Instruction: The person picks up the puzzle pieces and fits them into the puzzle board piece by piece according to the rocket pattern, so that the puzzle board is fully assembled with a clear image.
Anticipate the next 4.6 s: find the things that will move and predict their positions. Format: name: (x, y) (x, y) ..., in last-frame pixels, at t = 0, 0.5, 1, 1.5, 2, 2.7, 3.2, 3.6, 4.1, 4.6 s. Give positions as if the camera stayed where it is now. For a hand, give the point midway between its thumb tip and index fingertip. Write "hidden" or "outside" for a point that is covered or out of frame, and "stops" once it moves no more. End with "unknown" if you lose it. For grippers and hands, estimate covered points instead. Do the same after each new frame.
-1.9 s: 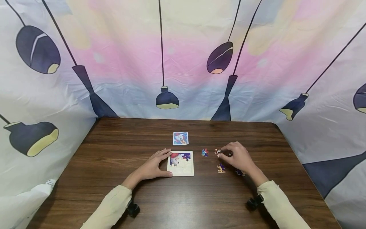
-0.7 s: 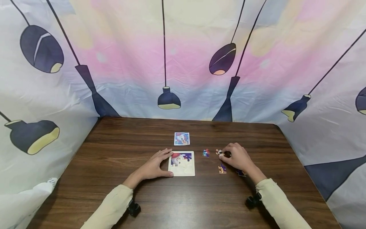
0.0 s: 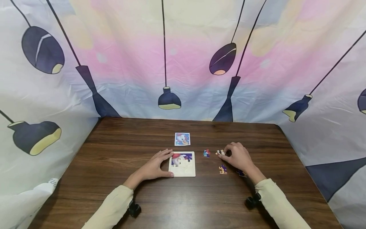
white cartoon face puzzle piece: (220, 153) (219, 152) (220, 152) (221, 152) (221, 152) (214, 146) (201, 150) (191, 153) (184, 161) (183, 161)
right hand: (218, 156) (217, 155) (218, 153) (218, 153) (218, 154) (211, 148) (197, 152) (187, 155) (180, 161) (179, 164)

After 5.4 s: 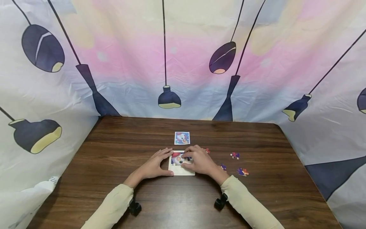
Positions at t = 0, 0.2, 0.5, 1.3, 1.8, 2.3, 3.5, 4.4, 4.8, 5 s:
red and navy puzzle piece: (235, 156) (235, 156) (235, 156) (235, 156) (235, 156) (235, 156) (236, 156) (218, 156) (207, 156) (202, 157)
right hand: (176, 162) (177, 163) (177, 163) (197, 154) (223, 153) (234, 155) (234, 157) (216, 158) (205, 159) (200, 159)

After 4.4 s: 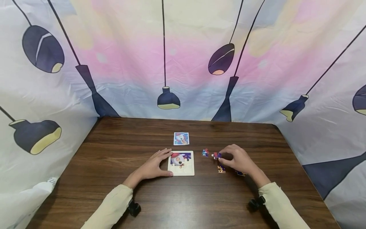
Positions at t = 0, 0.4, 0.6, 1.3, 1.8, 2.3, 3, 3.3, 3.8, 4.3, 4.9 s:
red and navy puzzle piece: (217, 156) (207, 156) (202, 157) (189, 160) stops
right hand: (215, 158) (204, 159) (199, 159) (186, 162) (185, 163) (185, 163) (181, 163) (180, 164) (181, 162) (197, 155) (204, 154)

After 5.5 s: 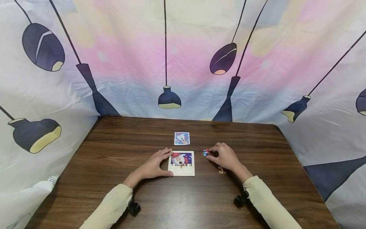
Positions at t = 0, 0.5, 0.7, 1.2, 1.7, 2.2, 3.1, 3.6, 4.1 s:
light blue and red puzzle piece: (206, 153) (207, 153) (207, 152) (201, 155) (188, 159) (178, 166) (175, 167) stops
right hand: (203, 155) (204, 155) (204, 154) (198, 157) (183, 162) (175, 167) (171, 166) stops

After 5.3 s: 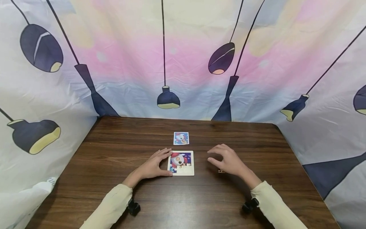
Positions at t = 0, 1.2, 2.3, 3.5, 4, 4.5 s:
yellow and purple puzzle piece: (221, 171) (221, 168) (222, 168) (210, 165) (199, 167) (190, 168)
right hand: (203, 157) (219, 169) (218, 171) (208, 168) (196, 169) (188, 170)

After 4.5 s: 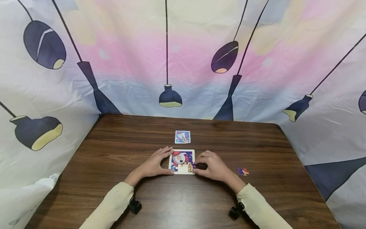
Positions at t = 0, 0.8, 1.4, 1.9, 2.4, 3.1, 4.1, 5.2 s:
right hand: (189, 169) (186, 170) (183, 169) (183, 169) (185, 168) (213, 162) (239, 170) (237, 171)

